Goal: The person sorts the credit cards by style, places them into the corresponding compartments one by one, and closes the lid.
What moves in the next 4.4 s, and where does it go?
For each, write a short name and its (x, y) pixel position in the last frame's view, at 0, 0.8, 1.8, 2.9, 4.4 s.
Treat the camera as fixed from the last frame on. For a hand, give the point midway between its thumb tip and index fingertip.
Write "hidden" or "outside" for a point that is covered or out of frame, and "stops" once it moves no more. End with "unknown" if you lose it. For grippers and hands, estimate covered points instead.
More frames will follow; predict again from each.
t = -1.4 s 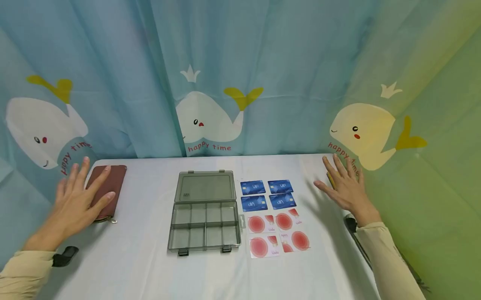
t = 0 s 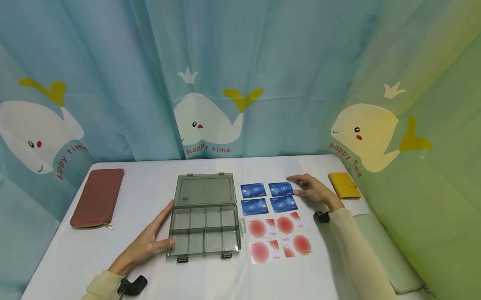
blue VIP card: (281, 189) (281, 188) (281, 187) (277, 174) (235, 182)
right hand: (301, 186) (298, 187) (300, 187) (296, 173) (255, 181)

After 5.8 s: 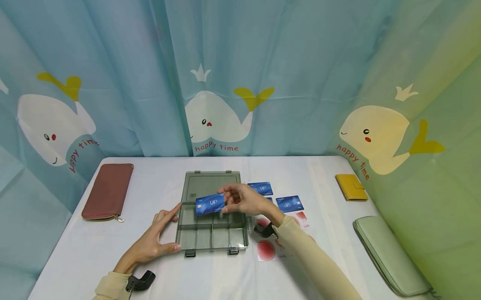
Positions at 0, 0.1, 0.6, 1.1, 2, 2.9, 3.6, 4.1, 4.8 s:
blue VIP card: (210, 204) (209, 206) (205, 211) (205, 214) (201, 215) (196, 217) stops
right hand: (229, 203) (228, 204) (223, 209) (220, 212) (218, 215) (219, 215) (265, 195) (279, 190) (276, 188)

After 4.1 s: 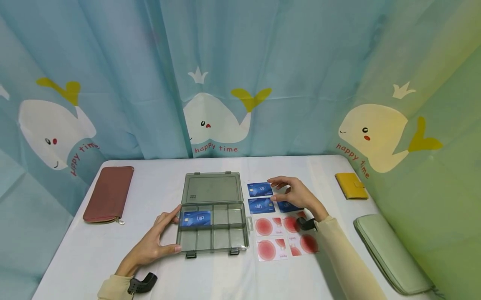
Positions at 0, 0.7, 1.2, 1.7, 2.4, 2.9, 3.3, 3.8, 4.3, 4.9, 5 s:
blue VIP card: (260, 189) (259, 189) (259, 189) (261, 187) (260, 185) (256, 183) (253, 185) (251, 185) (241, 194) (234, 206) (234, 208)
right hand: (279, 190) (276, 188) (276, 188) (278, 188) (278, 184) (273, 179) (270, 184) (269, 184) (260, 193) (253, 205) (252, 206)

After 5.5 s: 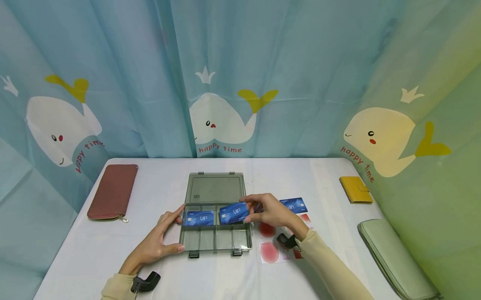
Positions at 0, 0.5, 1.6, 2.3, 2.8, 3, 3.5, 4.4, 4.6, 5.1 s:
right hand: (251, 212) (249, 214) (247, 217) (248, 217) (256, 211) (267, 211) (288, 223) (289, 229) stops

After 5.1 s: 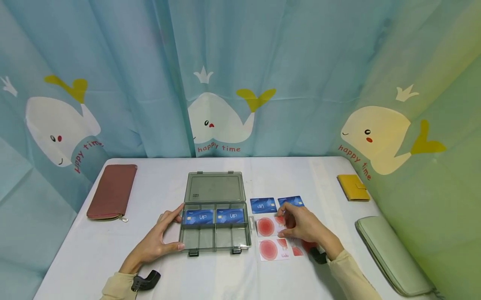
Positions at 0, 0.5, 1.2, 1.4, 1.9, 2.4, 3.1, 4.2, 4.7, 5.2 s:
white card with red circle: (271, 226) (269, 225) (268, 216) (267, 212) (254, 219) (237, 225) (221, 229) (204, 233) (202, 235) (200, 236)
right hand: (288, 227) (286, 226) (286, 216) (286, 212) (273, 219) (257, 225) (239, 230) (220, 233) (217, 237) (215, 239)

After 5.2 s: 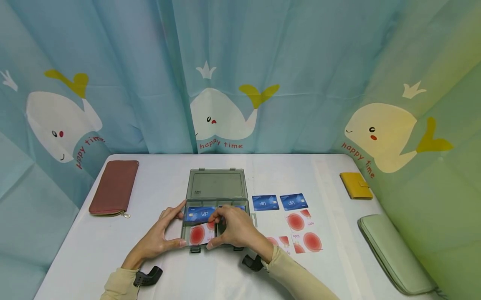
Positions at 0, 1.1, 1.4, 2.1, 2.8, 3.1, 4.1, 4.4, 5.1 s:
right hand: (217, 236) (257, 222) (292, 215) (318, 217) (318, 221) stops

